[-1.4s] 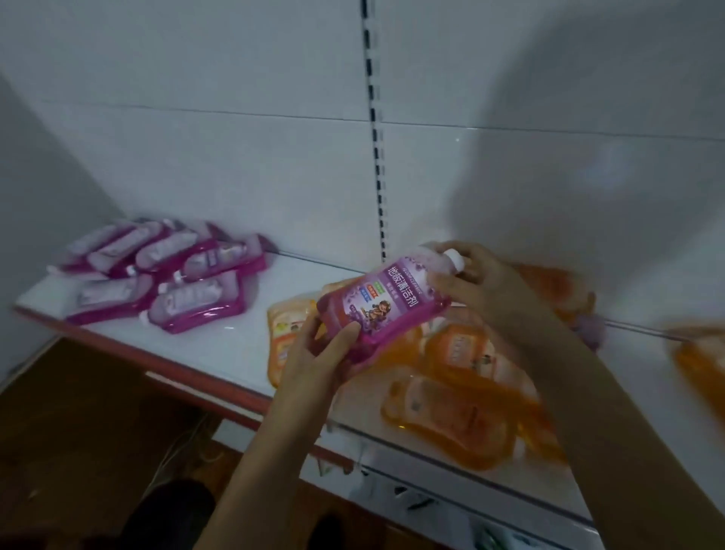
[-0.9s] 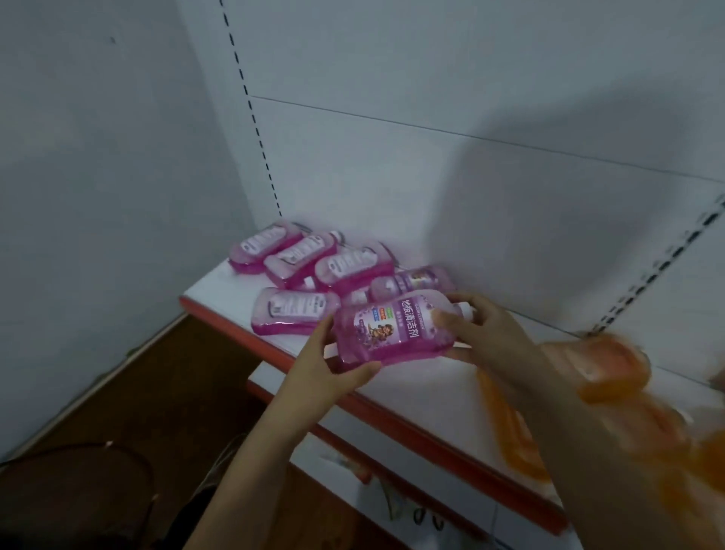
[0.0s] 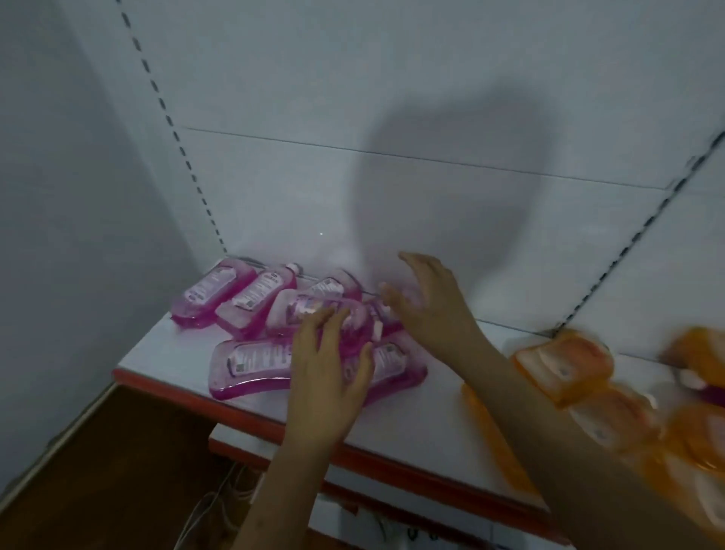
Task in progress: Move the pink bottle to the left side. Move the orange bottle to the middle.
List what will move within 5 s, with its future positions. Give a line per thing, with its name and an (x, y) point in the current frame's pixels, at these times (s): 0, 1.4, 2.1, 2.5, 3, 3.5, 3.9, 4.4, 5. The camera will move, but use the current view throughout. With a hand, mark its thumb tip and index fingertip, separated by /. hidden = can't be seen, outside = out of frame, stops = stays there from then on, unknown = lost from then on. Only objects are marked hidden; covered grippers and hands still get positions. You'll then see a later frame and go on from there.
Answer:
pink bottle: (705, 387) (648, 392) outside outside (698, 376) (469, 362) (427, 313) (433, 320) (433, 320)
orange bottle: (498, 437) (498, 437) (498, 437) (498, 437) (498, 437) (498, 437) (498, 437) (498, 437) (522, 432)
orange bottle: (700, 349) (661, 355) outside outside stops
left hand: (368, 343)/(348, 306) outside outside outside outside (479, 393)/(448, 363) (431, 324)/(404, 278) (451, 340)/(450, 301) (503, 451)/(517, 375)
right hand: (382, 284)/(400, 254) outside outside outside outside (545, 347)/(534, 328) (454, 320)/(451, 311) (511, 344)/(512, 325) (537, 467)/(569, 452)

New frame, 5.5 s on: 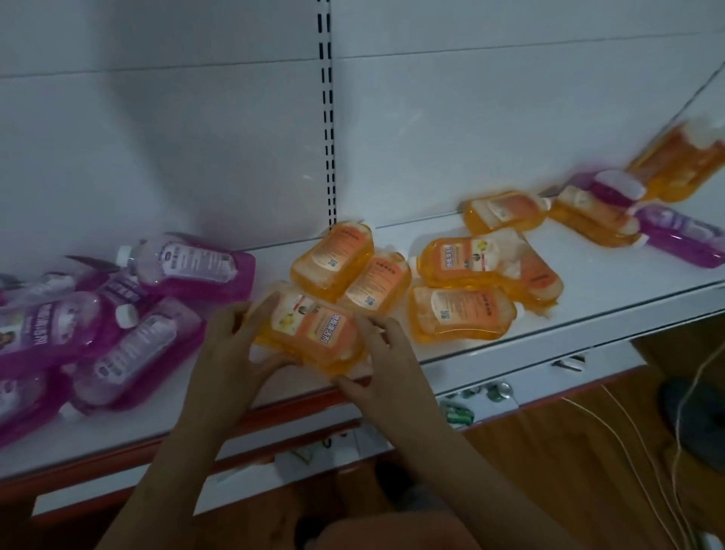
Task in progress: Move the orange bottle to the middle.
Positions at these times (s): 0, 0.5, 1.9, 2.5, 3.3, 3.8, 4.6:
orange bottle: (312, 329) (500, 251) (580, 246) stops
orange bottle: (333, 257) (333, 257) (344, 256) (393, 215) (443, 212) stops
orange bottle: (375, 285) (375, 285) (375, 285) (375, 285) (379, 289) (387, 251) (384, 252)
left hand: (300, 362)/(274, 297) (490, 271)/(464, 216) (363, 286)/(331, 279) (383, 235)/(380, 227) (391, 329)/(345, 282) (405, 272)/(366, 259) (672, 277)/(666, 241)
right hand: (330, 373)/(350, 307) (526, 287)/(545, 223) (374, 209)/(369, 202) (434, 189)/(417, 190) (415, 285)/(388, 262) (406, 248)/(390, 224) (707, 155)/(713, 135)

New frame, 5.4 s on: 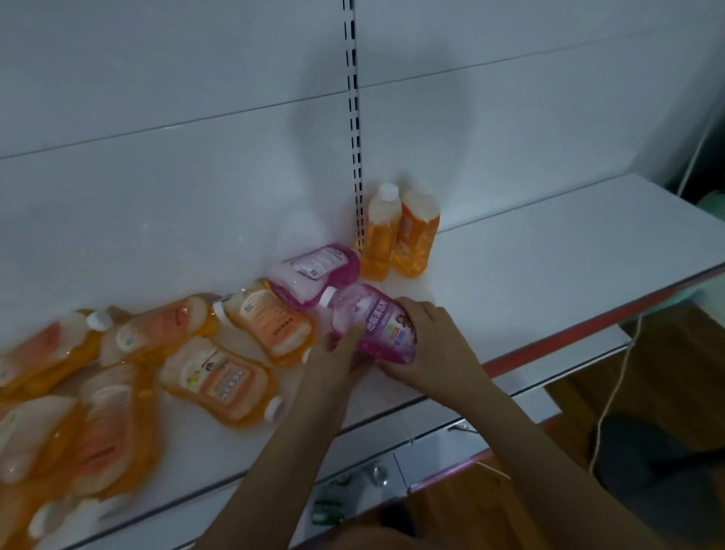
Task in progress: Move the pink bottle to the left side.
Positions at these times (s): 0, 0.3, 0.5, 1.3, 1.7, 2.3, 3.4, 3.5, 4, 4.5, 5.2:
pink bottle: (374, 323) (383, 324) (347, 323) outside outside outside hidden hidden hidden hidden outside
pink bottle: (314, 273) (314, 273) (314, 273) (314, 273) (314, 273) (314, 273) (314, 273) (314, 273) (318, 277) (258, 282) outside
left hand: (363, 322)/(362, 313) (349, 308)/(359, 304) (313, 314)/(326, 311) outside outside outside (276, 381)/(270, 339) (296, 355)/(280, 319) (319, 300)/(281, 256) (257, 319)/(206, 269) outside
right hand: (373, 361)/(394, 303) (371, 283)/(365, 281) (323, 271)/(333, 287) outside outside outside (321, 244)/(340, 230) (337, 228)/(353, 225) (323, 248)/(341, 264) (276, 242)/(276, 256) outside

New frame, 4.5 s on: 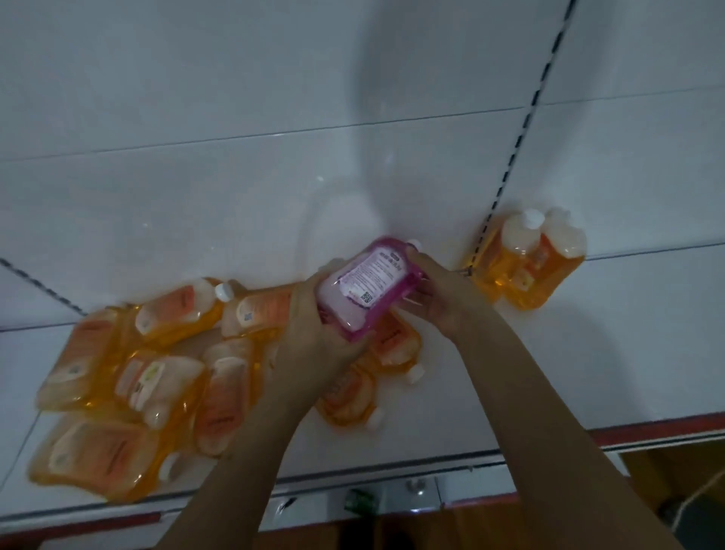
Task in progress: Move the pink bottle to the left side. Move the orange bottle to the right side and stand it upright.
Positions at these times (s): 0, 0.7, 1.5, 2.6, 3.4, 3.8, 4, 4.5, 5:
pink bottle: (368, 286) (26, 382) (36, 371) hidden hidden hidden hidden hidden hidden
orange bottle: (506, 253) (506, 253) (506, 253) (506, 253) (489, 257) (463, 255) (462, 251) (462, 253) (476, 251)
left hand: (378, 331)/(340, 272) outside outside (433, 361)/(431, 316) (491, 290)/(483, 279) (460, 279)/(446, 250) (458, 275)/(448, 249) (452, 273)/(434, 257) (452, 275)/(431, 260)
right hand: (402, 253)/(396, 266) outside outside (502, 240)/(535, 216) (483, 222)/(506, 221) (457, 227)/(461, 214) (457, 226)/(460, 213) (453, 229)/(455, 215) (469, 222)/(471, 205)

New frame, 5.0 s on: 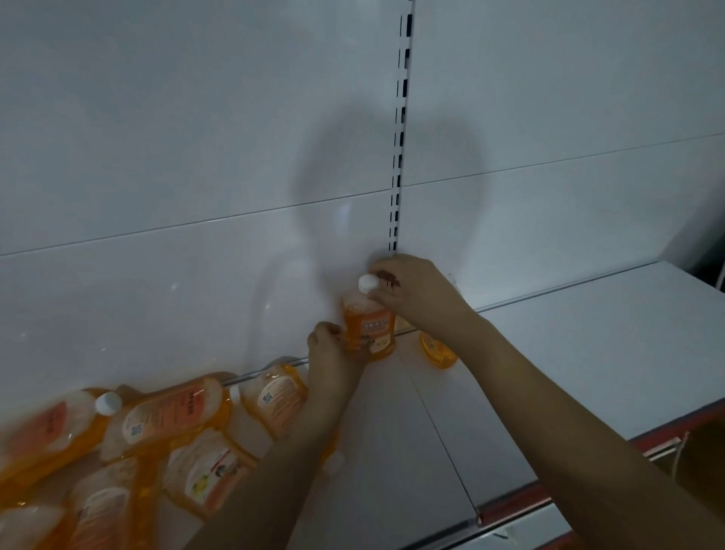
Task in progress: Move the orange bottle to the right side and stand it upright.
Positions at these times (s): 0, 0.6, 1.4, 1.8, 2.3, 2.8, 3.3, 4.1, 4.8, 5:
orange bottle: (438, 338) (446, 329) (338, 347) (308, 330) (309, 341) (311, 329) stops
orange bottle: (283, 405) (283, 405) (283, 405) (283, 405) (283, 405) (289, 424) (293, 403) (385, 349) (381, 352) (372, 357)
left hand: (367, 342)/(345, 330) (397, 373)/(386, 349) (358, 369)/(330, 336) (308, 360)/(283, 340) (281, 390)/(286, 355) (259, 420)/(277, 368) (284, 431)/(287, 384) (318, 364)/(293, 350) (320, 357)/(296, 339) (304, 380)/(285, 348)
right hand: (368, 290)/(369, 273) (434, 290)/(436, 280) (339, 315)/(330, 297) (309, 296)/(301, 290) (305, 319)/(287, 293) (301, 485)/(297, 392) (307, 389)/(315, 374) (383, 358)/(376, 312) (385, 354)/(389, 309) (385, 336)/(410, 291)

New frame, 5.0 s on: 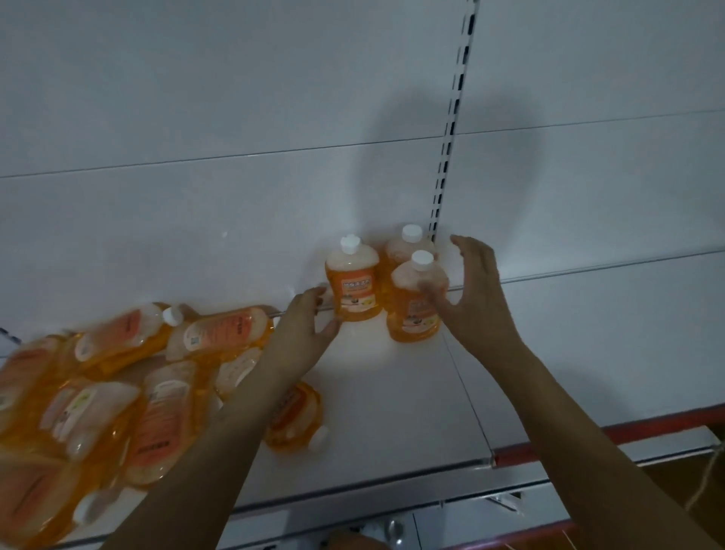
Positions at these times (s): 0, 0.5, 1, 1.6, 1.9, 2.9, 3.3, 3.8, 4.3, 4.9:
orange bottle: (278, 403) (262, 397) (267, 407) (315, 356) (339, 321) (340, 307) stops
orange bottle: (162, 423) (162, 423) (162, 423) (162, 423) (162, 423) (162, 423) (157, 438) (158, 429) (167, 403) (269, 287)
left hand: (340, 316)/(324, 287) (241, 400)/(240, 350) (256, 436)/(256, 346) (320, 398)/(292, 353) (342, 355)/(332, 339) (237, 410)/(236, 391) (181, 513)/(150, 446) (169, 491)/(131, 432) (203, 445)/(183, 403) (284, 315)/(272, 292)
right hand: (421, 281)/(450, 242) (266, 431)/(282, 360) (302, 453)/(277, 363) (360, 341)/(357, 323) (339, 289)/(340, 269) (250, 300)/(241, 276) (204, 418)/(148, 388) (185, 453)/(153, 405) (160, 407)/(162, 353) (256, 256)/(265, 247)

